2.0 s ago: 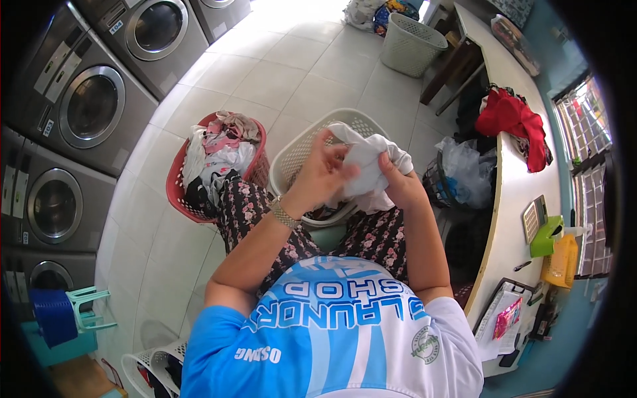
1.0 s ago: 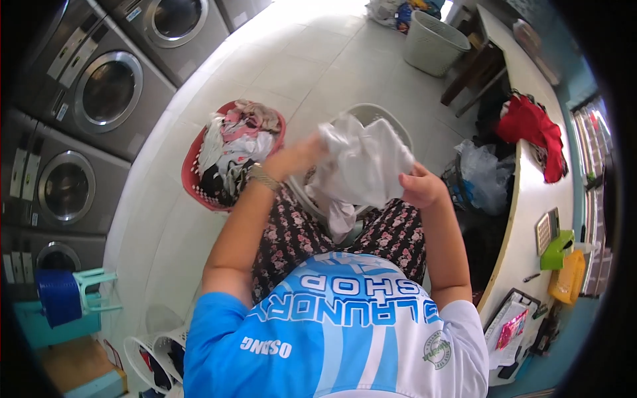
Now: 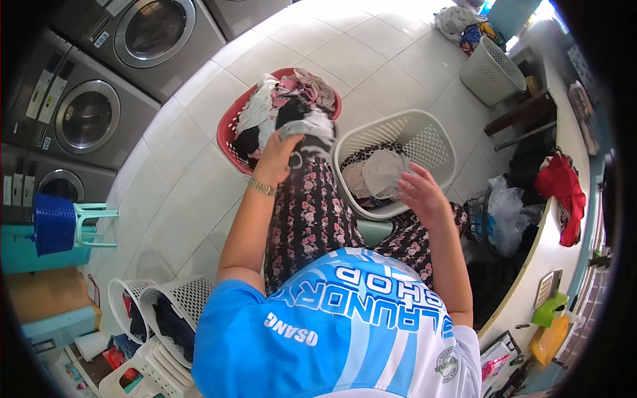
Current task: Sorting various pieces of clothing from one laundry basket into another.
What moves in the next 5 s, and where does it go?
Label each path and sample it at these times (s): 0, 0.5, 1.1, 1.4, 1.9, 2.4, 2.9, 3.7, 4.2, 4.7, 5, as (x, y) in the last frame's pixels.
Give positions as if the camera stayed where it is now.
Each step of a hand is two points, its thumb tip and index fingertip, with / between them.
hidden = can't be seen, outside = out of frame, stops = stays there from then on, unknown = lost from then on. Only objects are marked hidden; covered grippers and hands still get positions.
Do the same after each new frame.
black shorts with white Gucci lettering: (307, 129) (383, 160) (421, 201) (436, 202) (428, 209) (516, 296) (533, 229) (560, 200) stops
small bright white garment: (298, 125) (298, 125) (298, 125) (298, 125) (298, 125) (287, 129) (275, 122) (428, 182) (580, 211) (575, 217) (575, 217)
white long-sleeved top: (257, 105) (257, 105) (257, 105) (257, 105) (257, 105) (257, 105) (257, 105) (257, 105) (257, 105) (258, 106) (295, 136)
left hand: (298, 134)/(306, 129) (336, 128)/(330, 135) (374, 197)/(365, 202) (401, 216)/(409, 194) (357, 205)/(363, 195) (277, 152)/(266, 147) (254, 119)/(255, 100) (373, 152)/(378, 137) (281, 123)/(278, 121) (275, 133)/(268, 132) (340, 168)/(342, 155)
right hand: (412, 176)/(411, 165) (432, 162)/(429, 154) (481, 184)/(459, 168) (457, 208)/(443, 197) (506, 215)/(503, 199) (530, 315)/(549, 278) (595, 232)/(592, 224) (484, 166)/(477, 162) (578, 258)/(576, 248) (559, 295)/(559, 284) (424, 198)/(429, 172)

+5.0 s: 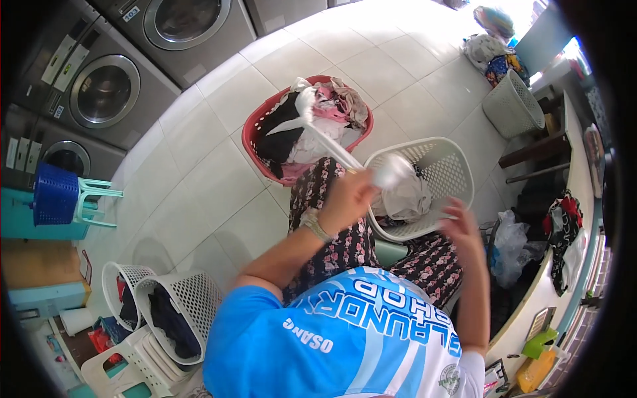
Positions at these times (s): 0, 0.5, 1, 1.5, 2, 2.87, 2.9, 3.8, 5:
white long-sleeved top: (343, 154) (397, 221) (422, 170) (497, 198) (527, 138) (464, 200) (471, 196) (456, 215) (398, 198)
pink garment with black hearts: (328, 106) (328, 106) (328, 106) (328, 106) (328, 106) (328, 106) (328, 106) (328, 106) (418, 227)
left hand: (373, 189)/(377, 177) (383, 209)/(394, 166) (419, 165)/(418, 143) (483, 193)/(495, 169) (544, 34)/(539, 24) (514, 167)/(502, 163) (525, 163)/(512, 156) (465, 237)/(473, 215) (378, 144)/(379, 136)
right hand: (445, 228)/(451, 203) (434, 236)/(421, 238) (460, 245)/(457, 218) (541, 217)/(543, 209) (564, 196)/(559, 193) (550, 235)/(543, 228) (553, 236)/(546, 228) (517, 218)/(526, 203) (422, 225)/(425, 211)

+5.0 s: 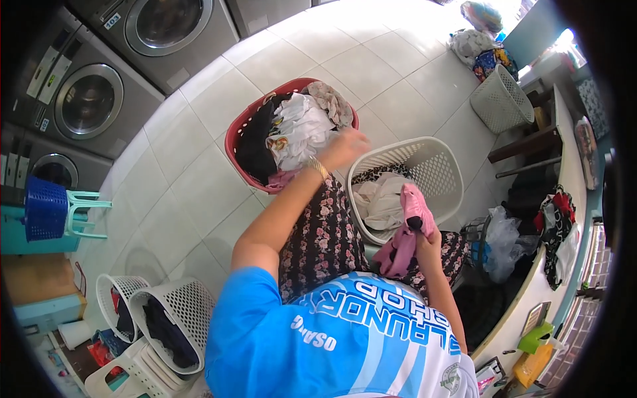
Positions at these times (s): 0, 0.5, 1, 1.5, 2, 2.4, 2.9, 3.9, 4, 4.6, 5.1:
pink garment with black hearts: (408, 231) (422, 252) (451, 261) (503, 254) (497, 279) (502, 271) (520, 257) (563, 241) stops
white T-shirt with yellow graphic: (301, 129) (309, 129) (328, 163) (388, 145) (452, 204) (504, 182) (508, 209) (453, 243) (458, 236) (451, 225) (459, 247)
left hand: (365, 148)/(365, 139) (302, 144)/(290, 145) (276, 138)/(285, 125) (362, 143)/(349, 109) (444, 162)/(435, 145) (495, 150)/(479, 113) (487, 117)/(505, 143) (466, 229)/(467, 190) (446, 244)/(458, 194) (403, 167)/(403, 167) (441, 338)/(439, 334)
right hand: (412, 229)/(415, 215) (440, 236)/(439, 229) (449, 241)/(453, 230) (511, 236)/(506, 230) (512, 253)/(507, 249) (524, 252)/(520, 247) (558, 253)/(558, 245) (465, 207)/(455, 190) (468, 216)/(461, 192) (503, 222)/(479, 206) (454, 218)/(448, 204)

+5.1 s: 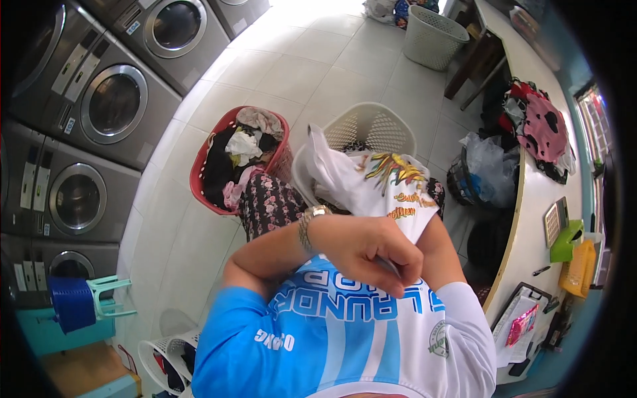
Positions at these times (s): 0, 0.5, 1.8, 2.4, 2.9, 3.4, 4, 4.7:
white T-shirt with yellow graphic: (376, 184) (387, 121) (366, 192) (346, 134) (371, 121) (341, 181) stops
small light pink garment: (236, 190) (236, 190) (236, 190) (236, 190) (236, 190) (243, 180) (357, 211) (545, 110)
black top with thin straps: (217, 169) (217, 169) (217, 169) (217, 169) (217, 169) (217, 169) (217, 169) (244, 154)
left hand: (394, 284)/(392, 280) (367, 166)/(372, 157) (341, 217)/(346, 208) (251, 129)/(250, 121) (337, 148)/(334, 144) (244, 171)/(246, 175) (251, 159)/(239, 158) (249, 150)/(249, 147)
right hand: (380, 161)/(369, 152) (410, 121)/(400, 107) (398, 212)/(392, 207) (472, 90)/(470, 78) (433, 95)/(443, 71) (362, 199)/(355, 177) (360, 226)/(359, 206) (499, 149)/(498, 149)

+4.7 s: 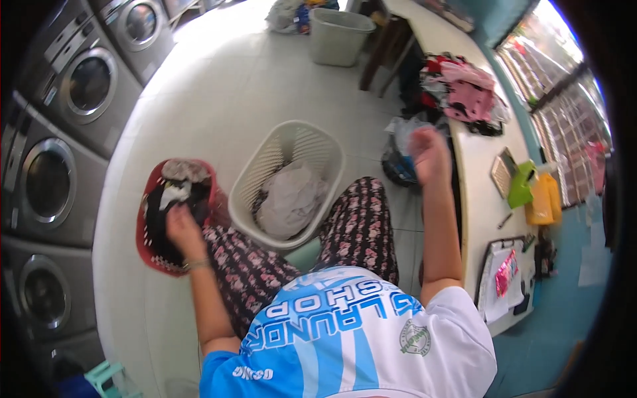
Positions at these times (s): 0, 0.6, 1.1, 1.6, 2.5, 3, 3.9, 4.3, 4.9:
black top with thin straps: (179, 214) (322, 195) (288, 186) (284, 208) (358, 192) (375, 210) (360, 232) (362, 236) (353, 227)
left hand: (183, 208)/(181, 204) (279, 204)/(271, 187) (216, 193)/(212, 180) (283, 198)/(272, 182) (304, 216)/(304, 208) (322, 217)/(327, 203) (290, 167)/(299, 182) (294, 163)/(295, 172) (343, 217)/(336, 217)
right hand: (428, 131)/(427, 131) (313, 177)/(308, 184) (354, 146)/(333, 157) (282, 236)/(277, 221) (420, 170)/(411, 163) (424, 228)/(422, 214) (339, 202)/(337, 203) (347, 203)/(341, 203) (347, 211)/(340, 204)

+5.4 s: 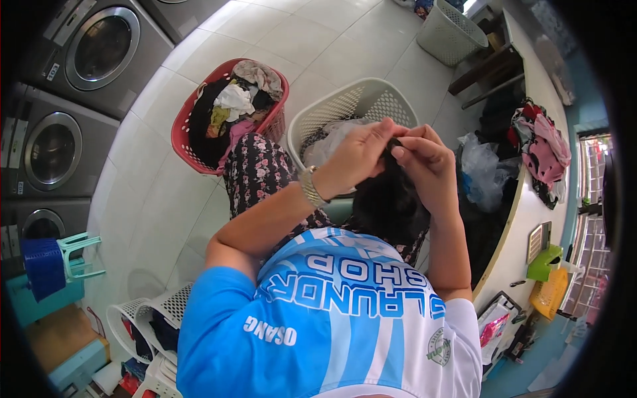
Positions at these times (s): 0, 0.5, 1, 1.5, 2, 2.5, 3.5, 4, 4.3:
black top with thin straps: (388, 197) (352, 170) (360, 179) (351, 182) (366, 162) (371, 187) (376, 190) (366, 197) (363, 198)
left hand: (390, 129)/(404, 136) (394, 102)/(392, 104) (346, 95)/(339, 88) (358, 112)/(350, 109) (380, 132)/(377, 134) (379, 169)/(363, 171) (325, 72)/(317, 97) (339, 149)/(346, 147) (340, 157)/(335, 159)
right hand: (395, 153)/(394, 145) (397, 134)/(388, 130) (374, 167)/(371, 157) (395, 143)/(393, 140) (382, 144)/(383, 136) (400, 156)/(404, 162) (370, 160)/(361, 165) (390, 189)/(384, 184) (380, 169)/(368, 172)

